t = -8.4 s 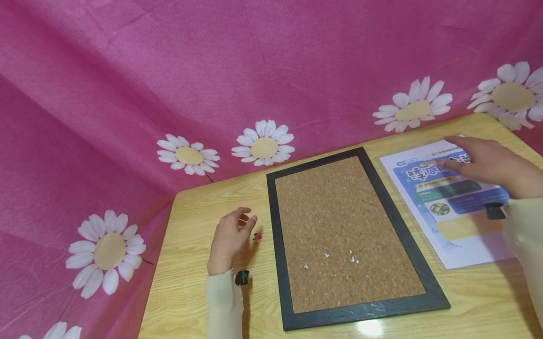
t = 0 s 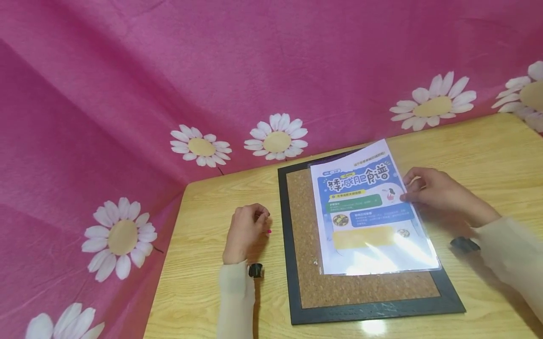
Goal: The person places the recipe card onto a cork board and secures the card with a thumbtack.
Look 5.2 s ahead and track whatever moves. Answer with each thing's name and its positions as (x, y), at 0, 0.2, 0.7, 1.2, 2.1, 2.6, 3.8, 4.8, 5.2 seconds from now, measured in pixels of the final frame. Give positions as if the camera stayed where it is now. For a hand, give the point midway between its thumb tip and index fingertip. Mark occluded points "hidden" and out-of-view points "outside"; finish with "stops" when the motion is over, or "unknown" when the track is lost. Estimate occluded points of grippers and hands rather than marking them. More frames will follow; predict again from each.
laminated recipe card: (367, 208) (363, 216) (357, 222) (354, 224) stops
dark blue thumbtack: hidden hidden hidden (273, 214) hidden hidden (295, 175) stops
left hand: (271, 212) (271, 212) (272, 213) (275, 212) (292, 179) (295, 172) stops
right hand: (399, 192) (394, 197) (390, 205) (385, 206) stops

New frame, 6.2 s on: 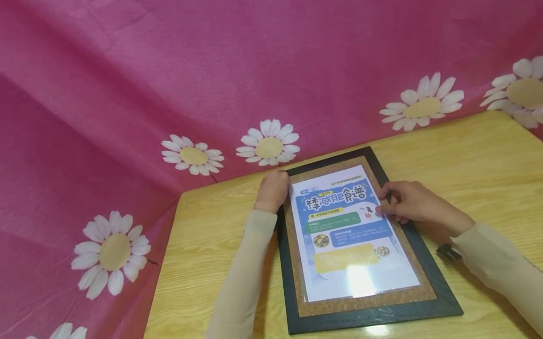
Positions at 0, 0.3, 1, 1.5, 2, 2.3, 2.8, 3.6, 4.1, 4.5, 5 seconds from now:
left hand: (290, 182) (288, 184) (268, 204) (265, 226) (267, 235) (266, 237) (264, 237) (263, 239) (261, 239) stops
right hand: (376, 204) (376, 204) (376, 204) (382, 200) (388, 197) stops

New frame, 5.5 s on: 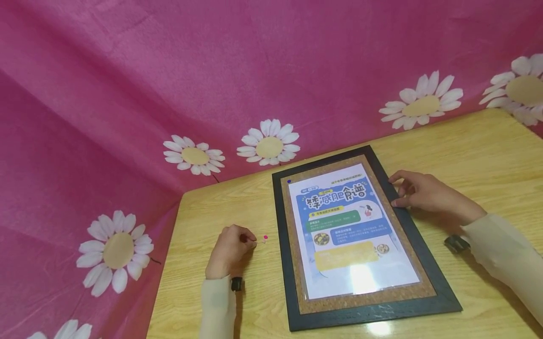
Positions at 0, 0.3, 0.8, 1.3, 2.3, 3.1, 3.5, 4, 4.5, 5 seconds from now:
pale pink thumbtack: (254, 241) hidden hidden hidden (341, 163) (354, 165) stops
left hand: (260, 239) (262, 239) (263, 235) (272, 224) (342, 161) (353, 162) (356, 162) (356, 161) (353, 160) (350, 157)

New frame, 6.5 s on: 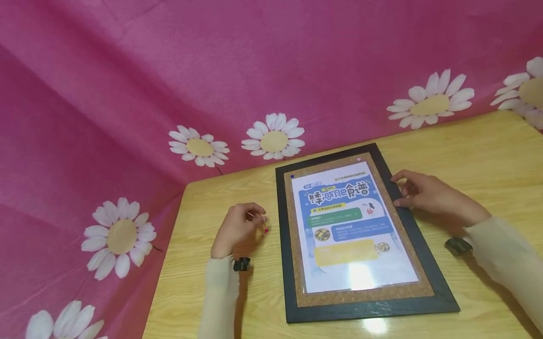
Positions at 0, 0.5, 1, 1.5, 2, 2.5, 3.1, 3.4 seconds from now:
magenta thumbtack: (266, 231) hidden hidden hidden (301, 238) (335, 245) (341, 256) (357, 261)
left hand: (269, 216) (271, 228) (272, 228) (274, 227) (302, 231) (334, 237) (340, 251) (356, 256)

